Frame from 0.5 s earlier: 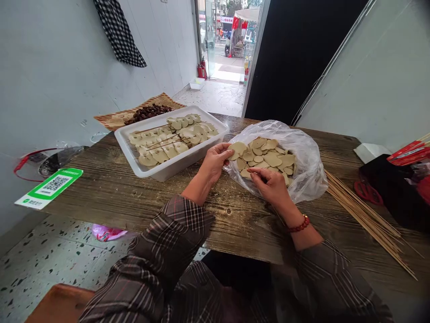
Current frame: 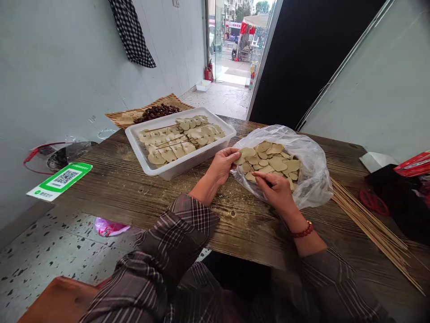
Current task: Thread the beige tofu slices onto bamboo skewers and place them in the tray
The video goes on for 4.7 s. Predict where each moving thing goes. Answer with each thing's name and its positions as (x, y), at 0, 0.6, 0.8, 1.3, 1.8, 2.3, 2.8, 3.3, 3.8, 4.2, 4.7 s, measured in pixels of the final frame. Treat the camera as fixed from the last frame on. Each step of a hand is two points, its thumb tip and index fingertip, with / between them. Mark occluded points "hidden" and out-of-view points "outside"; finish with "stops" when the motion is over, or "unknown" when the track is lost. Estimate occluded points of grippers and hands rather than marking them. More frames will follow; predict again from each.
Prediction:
bamboo skewer: (263, 191) (264, 190) (265, 190) (268, 193) (270, 194) (279, 189) (282, 188) (281, 189) (265, 186) stops
beige tofu slice: (240, 157) (243, 159) (244, 159) (249, 164) (252, 164) (266, 157) (270, 156) (269, 157) (250, 168) stops
beige tofu slice: hidden hidden hidden hidden hidden hidden hidden (250, 167) (238, 146) stops
left hand: (244, 153)/(241, 154) (246, 154)/(242, 155) (247, 155)/(244, 155) (254, 160)/(246, 160) (258, 159)/(252, 165) (257, 165)/(256, 167) (251, 175)/(253, 173) (247, 165)/(247, 167) (238, 148)/(234, 145) (236, 149)/(231, 146) (238, 150)/(235, 148)
right hand: (257, 179)/(251, 175) (257, 177)/(251, 175) (257, 177)/(251, 176) (257, 174)/(254, 179) (258, 172)/(255, 176) (273, 165)/(268, 166) (277, 162)/(272, 164) (275, 163)/(270, 165) (259, 176)/(255, 178) stops

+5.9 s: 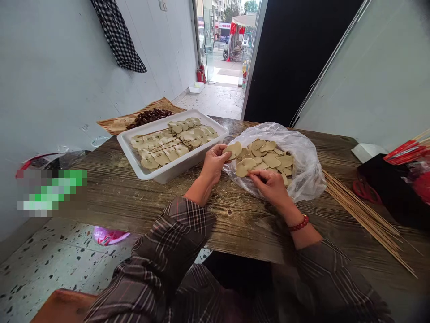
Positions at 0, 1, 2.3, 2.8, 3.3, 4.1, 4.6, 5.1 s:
bamboo skewer: (257, 185) (255, 184) (253, 182) (254, 182) (255, 180) (274, 169) (272, 170) (261, 173)
beige tofu slice: (243, 169) (242, 169) (242, 167) (243, 167) (242, 167) (266, 155) (262, 157) (252, 167)
beige tofu slice: (234, 150) (235, 153) (234, 150) (235, 150) (239, 153) (262, 147) (259, 148) (245, 158)
beige tofu slice: hidden hidden hidden hidden hidden hidden (247, 170) (234, 150)
left hand: (234, 152)/(230, 150) (234, 152)/(229, 152) (238, 149)/(238, 148) (240, 149)/(237, 150) (245, 153)/(243, 152) (244, 164)/(245, 161) (241, 171)/(243, 170) (233, 151)/(230, 149)
right hand: (250, 176)/(246, 176) (250, 176)/(245, 176) (247, 175)/(244, 178) (248, 174)/(246, 179) (250, 173)/(248, 178) (271, 160)/(269, 165) (268, 162)/(265, 167) (259, 170)/(258, 175)

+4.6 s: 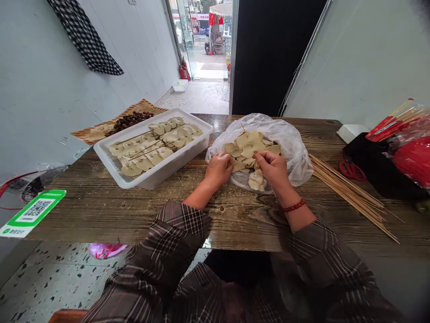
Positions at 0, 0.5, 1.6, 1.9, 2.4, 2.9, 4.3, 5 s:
bamboo skewer: (259, 162) (249, 167) (243, 173) (243, 172) (241, 172) (242, 172) (240, 172) (239, 170)
beige tofu slice: (249, 151) (239, 162) (234, 169) (234, 169) (233, 170) (234, 169) (228, 164) (228, 163)
beige tofu slice: (245, 142) (231, 154) (227, 162) (227, 162) (226, 162) (226, 161) (222, 158) (224, 158)
beige tofu slice: (236, 165) (219, 147) (214, 142) (215, 144) (213, 144) (216, 146) (220, 147) (221, 148)
left hand: (230, 167)/(233, 166) (218, 148)/(215, 146) (214, 144)/(212, 144) (213, 146)/(211, 145) (211, 143)/(207, 145) (213, 146)/(210, 146) (218, 145)/(219, 144) (221, 147)/(220, 146)
right hand: (255, 155)/(253, 161) (246, 164)/(246, 169) (242, 171)/(242, 176) (242, 171)/(241, 176) stops

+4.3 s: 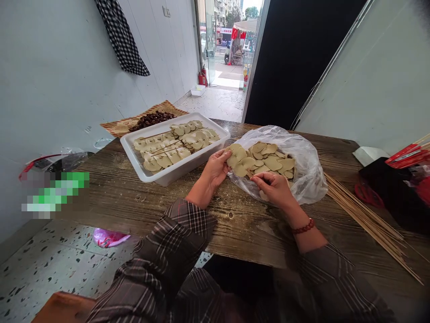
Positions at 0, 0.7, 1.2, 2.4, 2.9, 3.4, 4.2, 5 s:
bamboo skewer: (253, 179) (252, 178) (255, 178) (279, 163) (278, 163) (279, 162) (268, 169) (261, 179)
beige tofu slice: (242, 170) (242, 170) (247, 172) (277, 157) (275, 154) (275, 153) (262, 165) (255, 177)
beige tofu slice: (236, 163) (238, 164) (243, 166) (275, 150) (274, 147) (275, 146) (258, 157) (249, 171)
beige tofu slice: (236, 153) (238, 154) (242, 157) (276, 138) (276, 137) (276, 136) (256, 148) (245, 162)
beige tofu slice: hidden hidden hidden hidden hidden (246, 167) (237, 153) (229, 146)
left hand: (235, 151)/(235, 150) (239, 153)/(237, 152) (242, 153)/(240, 153) (250, 176)/(253, 177) (256, 175)/(259, 171) (249, 161)/(249, 165) (237, 156)/(231, 154) (229, 148)/(224, 147)
right hand: (252, 178)/(250, 183) (253, 178)/(250, 182) (254, 175)/(252, 180) (279, 158)/(275, 164) (279, 159)/(274, 165) (280, 159)/(274, 164) (271, 170)/(265, 173) (265, 181)/(262, 186)

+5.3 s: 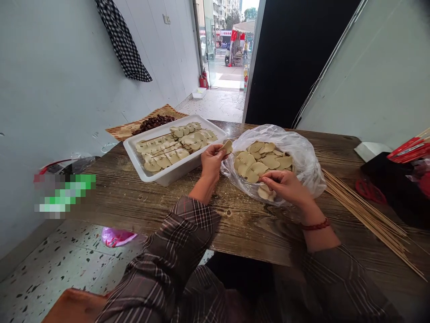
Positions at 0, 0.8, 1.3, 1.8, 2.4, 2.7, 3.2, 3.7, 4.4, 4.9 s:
beige tofu slice: (253, 176) (253, 175) (253, 175) (252, 174) (250, 174) (250, 175) (247, 174) (245, 173) (244, 172) (246, 167)
beige tofu slice: (246, 169) (246, 169) (246, 169) (245, 168) (243, 168) (243, 168) (241, 166) (239, 167) (240, 166) (242, 160)
left hand: (229, 149)/(224, 148) (229, 150)/(225, 147) (228, 148)/(225, 148) (229, 149)/(227, 148) (232, 151)/(228, 151) (235, 153)/(229, 154) (232, 146)/(235, 147) (234, 149)/(232, 150) (236, 150)/(235, 150) (246, 156)/(244, 154)
right hand: (261, 179)/(260, 184) (262, 180)/(259, 182) (262, 179)/(259, 182) (261, 178)/(259, 182) (258, 178)/(256, 183) (257, 179)/(257, 183) (256, 177)/(253, 181) (256, 179)/(252, 181) (253, 178)/(251, 180) (253, 174)/(251, 177)

